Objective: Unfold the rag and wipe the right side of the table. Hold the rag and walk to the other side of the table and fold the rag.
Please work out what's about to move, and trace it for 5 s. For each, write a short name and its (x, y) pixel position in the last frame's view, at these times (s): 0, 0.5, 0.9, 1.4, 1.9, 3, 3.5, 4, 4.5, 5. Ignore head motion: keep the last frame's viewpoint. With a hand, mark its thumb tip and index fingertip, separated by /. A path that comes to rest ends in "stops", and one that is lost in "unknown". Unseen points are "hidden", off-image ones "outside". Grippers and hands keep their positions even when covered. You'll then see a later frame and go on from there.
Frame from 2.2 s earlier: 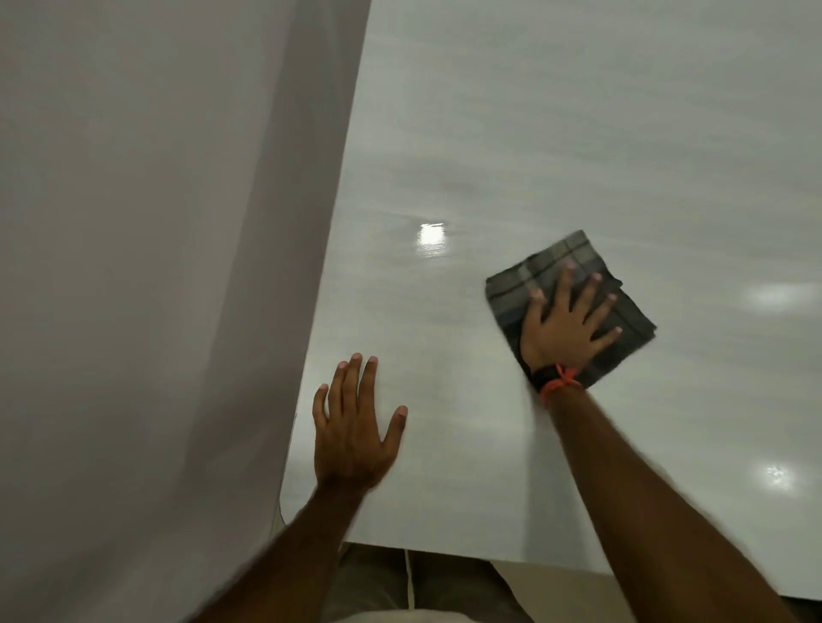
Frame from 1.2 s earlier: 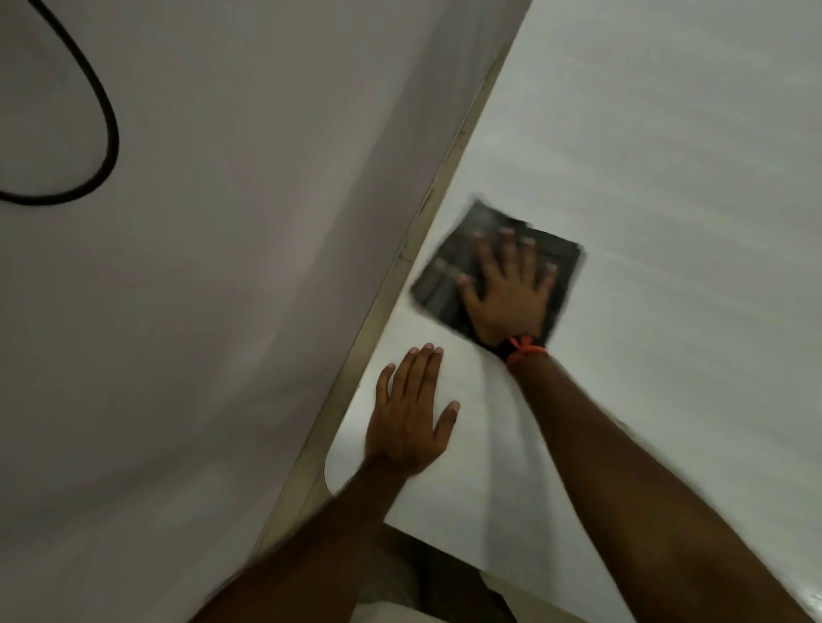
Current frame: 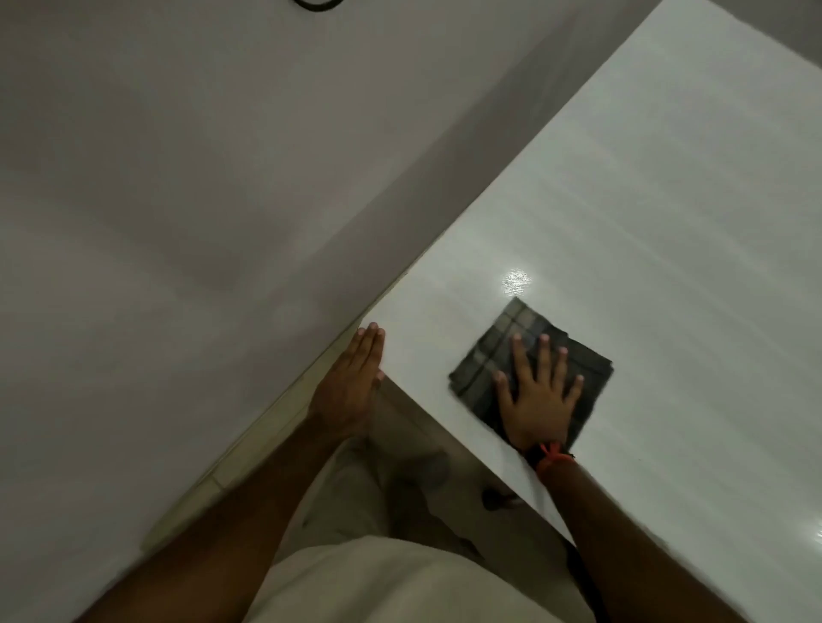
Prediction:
dark grey plaid rag: (530, 372) (465, 355) (439, 328) (445, 319) (439, 316) (442, 322) (470, 371) (527, 431) stops
left hand: (382, 365)/(374, 344) (338, 380)/(368, 337) (343, 381)/(362, 336) (336, 381)/(362, 334) (329, 378)/(363, 334) (343, 383)/(363, 337) (377, 371)/(391, 331) (492, 379)/(483, 361) (527, 403)/(509, 389) (515, 383)/(515, 379)
right hand: (499, 373)/(519, 341) (431, 369)/(445, 328) (401, 349)/(409, 308) (414, 337)/(415, 296) (404, 338)/(404, 294) (404, 338)/(410, 293) (435, 378)/(448, 338) (500, 422)/(528, 388) (564, 465)/(596, 478) (566, 464)/(560, 468)

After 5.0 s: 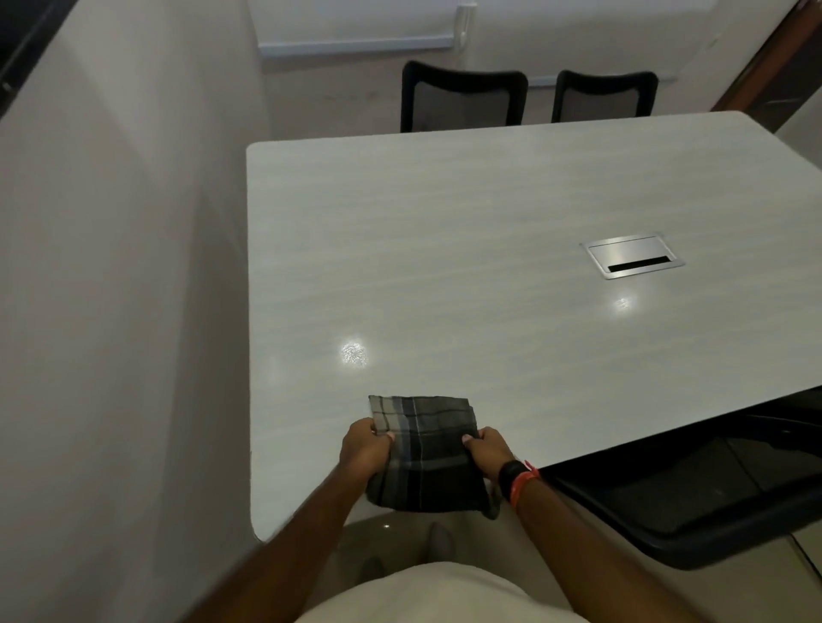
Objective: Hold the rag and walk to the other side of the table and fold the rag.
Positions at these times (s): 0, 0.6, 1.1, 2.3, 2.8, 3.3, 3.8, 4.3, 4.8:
dark grey plaid rag: (428, 453) (451, 381) (583, 386) outside outside outside outside outside outside
left hand: (389, 432)/(388, 429) (448, 337)/(464, 332) (578, 321)/(558, 289) outside outside outside outside outside outside
right hand: (465, 437)/(465, 444) (494, 371)/(461, 398) (633, 370)/(612, 362) outside outside outside outside outside outside

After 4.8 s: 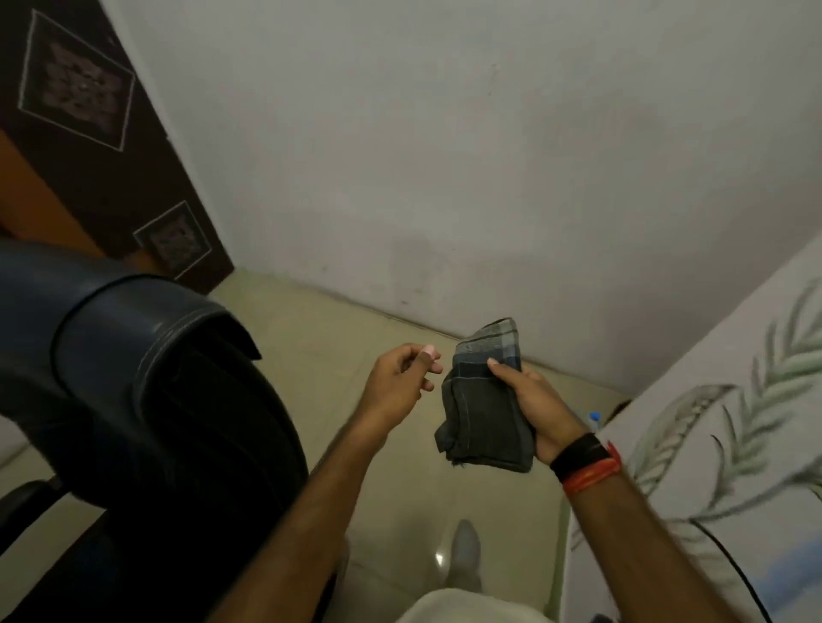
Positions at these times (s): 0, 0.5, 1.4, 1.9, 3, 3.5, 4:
dark grey plaid rag: (485, 401) (428, 245) (250, 180) (102, 190) outside outside outside
left hand: (428, 346)/(440, 355) (385, 221)/(395, 228) (201, 162)/(209, 168) (59, 198)/(69, 203) outside outside outside
right hand: (487, 360)/(475, 359) (423, 217)/(415, 223) (238, 164)/(235, 173) (79, 180)/(70, 189) outside outside outside

